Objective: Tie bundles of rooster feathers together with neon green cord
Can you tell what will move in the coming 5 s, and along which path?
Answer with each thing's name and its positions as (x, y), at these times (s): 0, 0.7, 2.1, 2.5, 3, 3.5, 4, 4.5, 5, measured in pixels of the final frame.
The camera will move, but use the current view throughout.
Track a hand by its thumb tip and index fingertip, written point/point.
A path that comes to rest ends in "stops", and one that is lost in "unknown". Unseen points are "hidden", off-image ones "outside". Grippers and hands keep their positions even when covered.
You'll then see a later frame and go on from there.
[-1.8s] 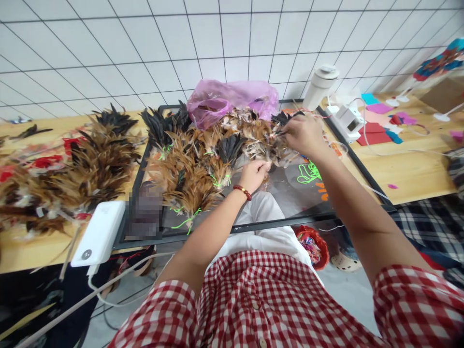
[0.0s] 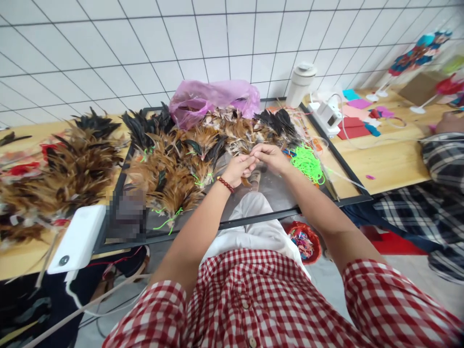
small bunch of brown feathers: (252, 171) (244, 164) (246, 166) (249, 165) (254, 170) (248, 167) stops
left hand: (262, 155)/(257, 162) (247, 141)/(245, 153) (242, 143)/(244, 151) (248, 145)/(250, 152) (261, 152)/(256, 163) (247, 143)/(246, 153) (252, 148)/(252, 154) (256, 152)/(254, 153) (253, 148)/(252, 152)
right hand: (254, 154)/(252, 158) (280, 140)/(285, 141) (249, 149)/(254, 154) (243, 154)/(251, 161) (253, 151)/(253, 156) (277, 158)/(273, 156) (250, 152)/(256, 150) (252, 150)/(263, 149) (248, 154)/(252, 145)

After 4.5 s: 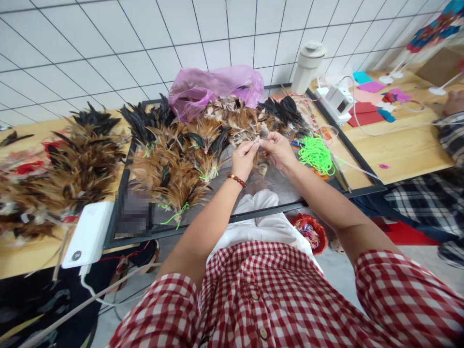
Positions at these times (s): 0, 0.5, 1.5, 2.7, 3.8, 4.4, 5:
small bunch of brown feathers: (258, 157) (256, 158) (239, 148) (253, 160) (257, 166) stops
single brown feather: hidden hidden hidden hidden hidden (256, 128) (270, 134)
left hand: (261, 143)/(259, 145) (258, 139)/(256, 143) (228, 127)/(235, 132) (254, 136)/(256, 141) (269, 147)/(262, 155) (248, 136)/(249, 144) (251, 139)/(251, 145)
right hand: (257, 141)/(268, 140) (252, 145)/(257, 136) (262, 150)/(263, 152) (254, 151)/(254, 153) (260, 145)/(258, 149) (258, 136)/(254, 133) (271, 131)/(269, 133)

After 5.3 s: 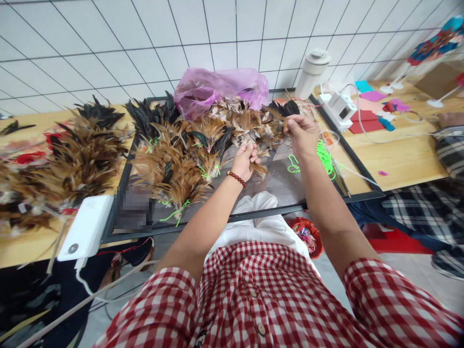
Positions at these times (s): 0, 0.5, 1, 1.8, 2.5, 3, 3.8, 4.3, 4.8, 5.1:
small bunch of brown feathers: (258, 166) (255, 164) (255, 166) (256, 166) (259, 167) (257, 166) (256, 166) (260, 167) (244, 157) (243, 158)
single brown feather: (283, 127) (275, 132) (263, 152) hidden hidden hidden hidden hidden hidden hidden
left hand: (255, 141)/(254, 146) (247, 138)/(249, 143) (262, 145)/(262, 154) (262, 140)/(259, 150) (267, 145)/(262, 152) (258, 139)/(255, 148) (262, 141)/(259, 151) (270, 146)/(266, 156) (237, 128)/(240, 141) (241, 130)/(242, 144)
right hand: (288, 116)/(281, 120) (280, 129)/(280, 134) (262, 151)/(266, 151) (263, 151)/(252, 145) (263, 145)/(265, 146) (276, 129)/(283, 142) (263, 138)/(258, 136) (262, 147)/(264, 148) (265, 147)/(264, 148) (258, 146)/(261, 149)

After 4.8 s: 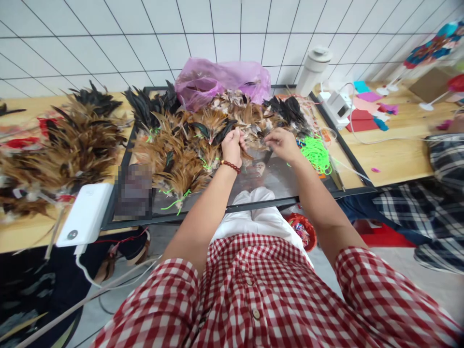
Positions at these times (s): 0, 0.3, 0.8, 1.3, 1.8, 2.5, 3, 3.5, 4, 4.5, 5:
small bunch of brown feathers: (244, 151) (244, 152) (251, 154) (256, 156) (255, 156) (258, 160) (253, 156) (245, 153) (245, 153) (246, 153) (252, 153)
left hand: (239, 121)/(241, 134) (243, 123)/(243, 137) (249, 127)/(251, 136) (258, 127)/(257, 139) (261, 133)/(258, 142) (269, 135)/(264, 146) (254, 134)/(256, 141) (240, 124)/(243, 134) (238, 123)/(242, 134) (241, 125)/(243, 137) (252, 136)/(254, 141)
right hand: (266, 142)/(264, 143) (259, 140)/(261, 144) (260, 133)/(262, 139) (262, 132)/(261, 136) (257, 145)/(261, 148) (265, 138)/(261, 138) (268, 130)/(271, 135) (274, 146)/(270, 147) (273, 153)/(274, 152) (274, 146)/(272, 143) (264, 148)/(259, 149)

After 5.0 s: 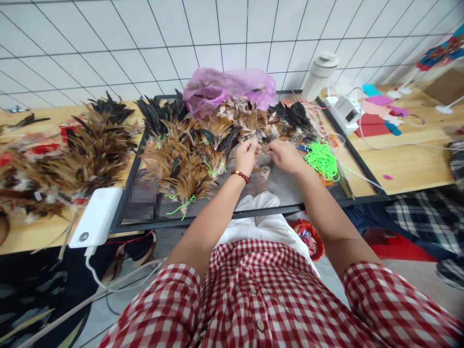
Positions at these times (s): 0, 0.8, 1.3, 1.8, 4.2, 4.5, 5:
small bunch of brown feathers: (257, 159) (262, 165) (265, 165) (264, 164) (250, 152) (253, 154) (257, 159)
left hand: (257, 141)/(259, 147) (268, 144)/(268, 152) (278, 142)/(271, 156) (271, 142)/(268, 154) (249, 135)/(251, 146) (253, 137)/(256, 145) (257, 139)/(258, 143)
right hand: (270, 153)/(264, 154) (273, 138)/(270, 136) (277, 133)/(278, 142) (266, 141)/(267, 145) (275, 151)/(271, 154) (271, 143)/(271, 146) (261, 143)/(267, 149)

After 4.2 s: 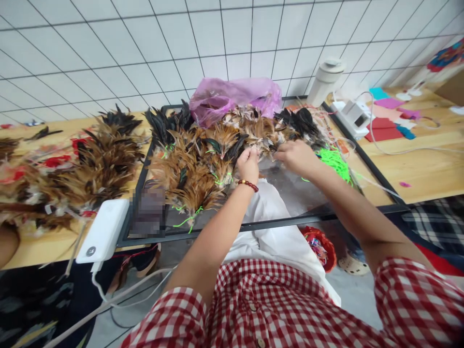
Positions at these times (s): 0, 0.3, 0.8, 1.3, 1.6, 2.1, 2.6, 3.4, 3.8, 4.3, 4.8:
small bunch of brown feathers: (257, 160) (260, 163) (264, 168) (262, 166) (262, 165) (271, 169) (261, 167) (262, 165) (266, 167) (268, 170) (255, 161)
left hand: (256, 144)/(258, 154) (260, 146)/(263, 154) (264, 148)/(265, 151) (261, 147)/(262, 151) (261, 142)/(261, 152) (282, 151)/(278, 163) (260, 143)/(261, 155) (262, 142)/(262, 152) (271, 147)/(270, 156) (277, 150)/(275, 158) (255, 136)/(255, 149)
right hand: (283, 159)/(278, 162) (278, 152)/(279, 154) (269, 152)/(274, 158) (270, 160)/(268, 160) (278, 148)/(275, 144) (274, 151)/(275, 157) (273, 159)/(272, 155) (269, 161)/(271, 163) (276, 149)/(276, 150) (275, 154)/(276, 158) (272, 167)/(270, 164)

